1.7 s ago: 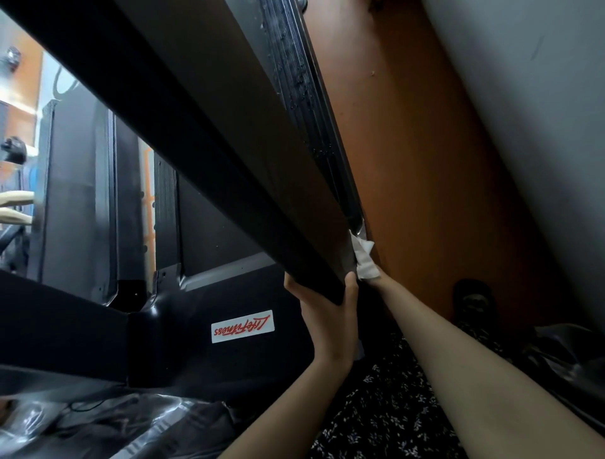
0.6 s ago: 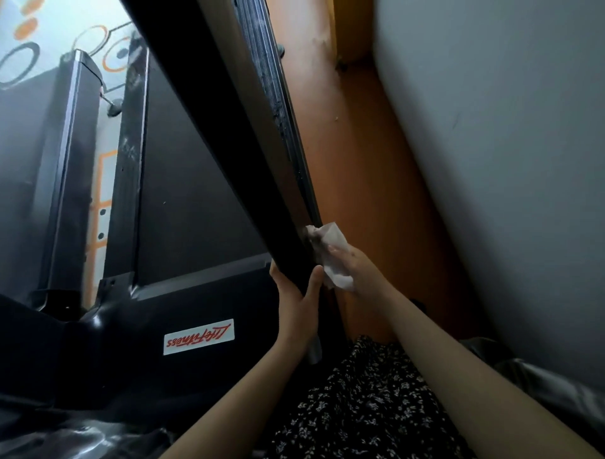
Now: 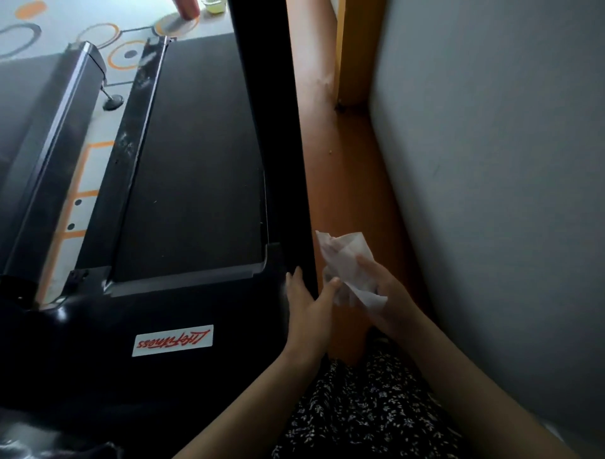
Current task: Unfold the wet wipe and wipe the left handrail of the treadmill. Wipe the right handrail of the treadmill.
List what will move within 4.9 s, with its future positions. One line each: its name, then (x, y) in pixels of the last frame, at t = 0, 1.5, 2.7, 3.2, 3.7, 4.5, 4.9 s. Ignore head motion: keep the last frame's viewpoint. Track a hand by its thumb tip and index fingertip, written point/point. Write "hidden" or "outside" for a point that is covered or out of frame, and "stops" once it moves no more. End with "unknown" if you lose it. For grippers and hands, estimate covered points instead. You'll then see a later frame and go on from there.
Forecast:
white wet wipe: (351, 269) (447, 150) outside outside outside outside outside
left hand: (344, 272)/(310, 254) (426, 141)/(428, 147) outside outside outside outside outside
right hand: (355, 259)/(330, 264) (456, 137)/(450, 112) outside outside outside outside outside

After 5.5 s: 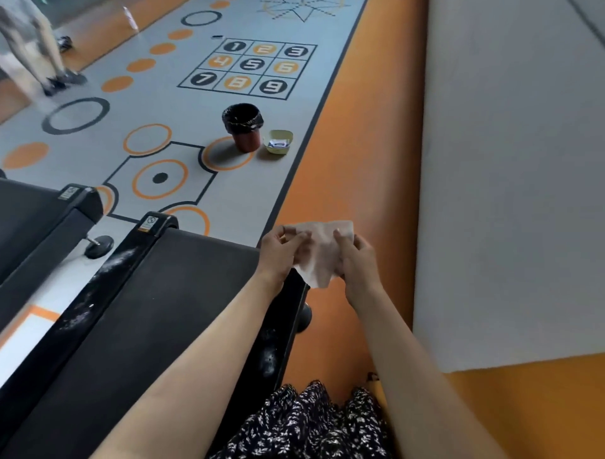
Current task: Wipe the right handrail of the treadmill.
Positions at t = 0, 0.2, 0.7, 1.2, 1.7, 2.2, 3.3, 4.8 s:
white wet wipe: (320, 252) (333, 247) (326, 208) (325, 160) (350, 82) (309, 64) (124, 82) outside
left hand: (309, 233)/(304, 236) (320, 227)/(308, 233) (315, 190)/(305, 197) (315, 143)/(311, 148) (340, 62)/(330, 76) (297, 50)/(294, 60) (110, 88)/(112, 87) outside
right hand: (335, 230)/(330, 235) (348, 230)/(343, 233) (355, 190)/(348, 198) (351, 141)/(345, 145) (370, 68)/(367, 71) (322, 50)/(320, 51) (117, 73)/(116, 69) outside

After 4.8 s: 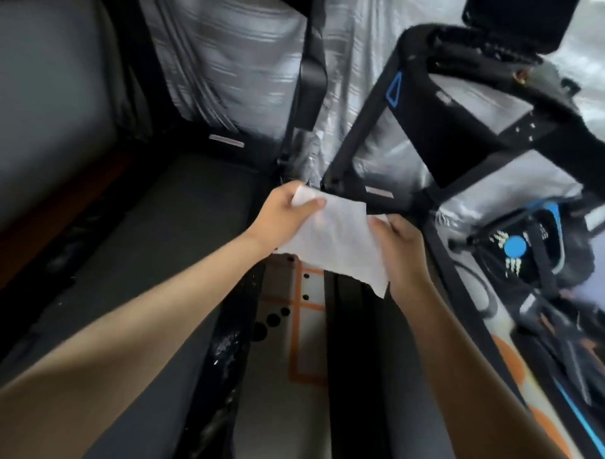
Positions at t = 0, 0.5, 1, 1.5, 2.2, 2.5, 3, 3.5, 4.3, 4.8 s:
white wet wipe: (338, 238) outside outside outside (382, 11) (363, 8) (345, 7) (339, 14) outside outside
left hand: (322, 201)/(305, 214) outside outside outside outside outside outside outside outside outside
right hand: (370, 222)/(369, 236) outside outside outside outside/(404, 8) outside/(393, 2) outside/(364, 1) (349, 1)/(351, 12) outside outside

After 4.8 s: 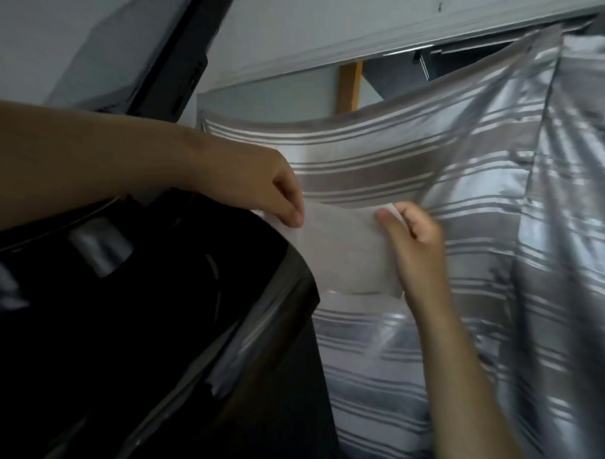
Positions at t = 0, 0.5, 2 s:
white wet wipe: (348, 249) (312, 230) (278, 323)
left hand: (309, 227)/(306, 228) (283, 229)/(281, 226) (291, 322)/(282, 319)
right hand: (379, 209)/(379, 228) (338, 194)/(342, 207) (256, 278)/(257, 289)

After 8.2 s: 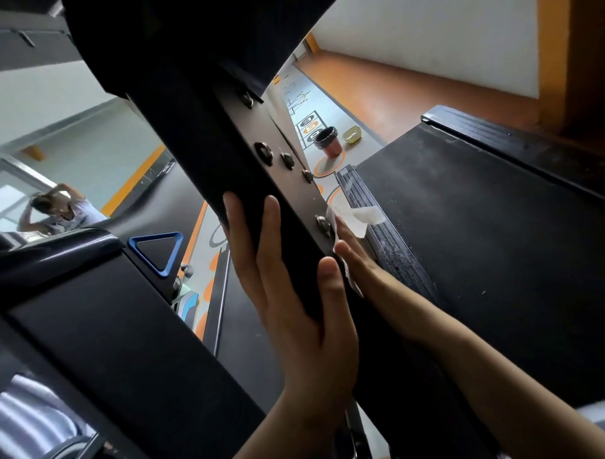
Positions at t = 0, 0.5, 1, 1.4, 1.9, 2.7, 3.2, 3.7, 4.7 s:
white wet wipe: hidden hidden (372, 290) (376, 335) (394, 342) (392, 297) (393, 293) (394, 289) (373, 278)

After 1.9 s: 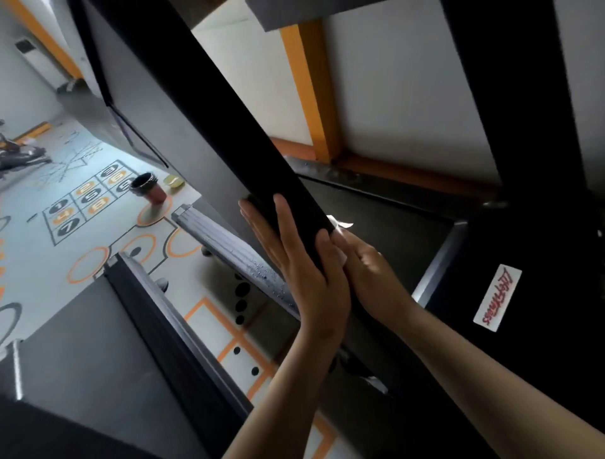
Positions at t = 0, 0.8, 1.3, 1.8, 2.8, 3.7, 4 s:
white wet wipe: (337, 230) (315, 222) (310, 226) (306, 230) (302, 207) (282, 203) (327, 221)
left hand: (315, 228)/(269, 198) (319, 245)/(279, 223) unknown
right hand: (330, 230)/(308, 227) (317, 231)/(287, 228) unknown

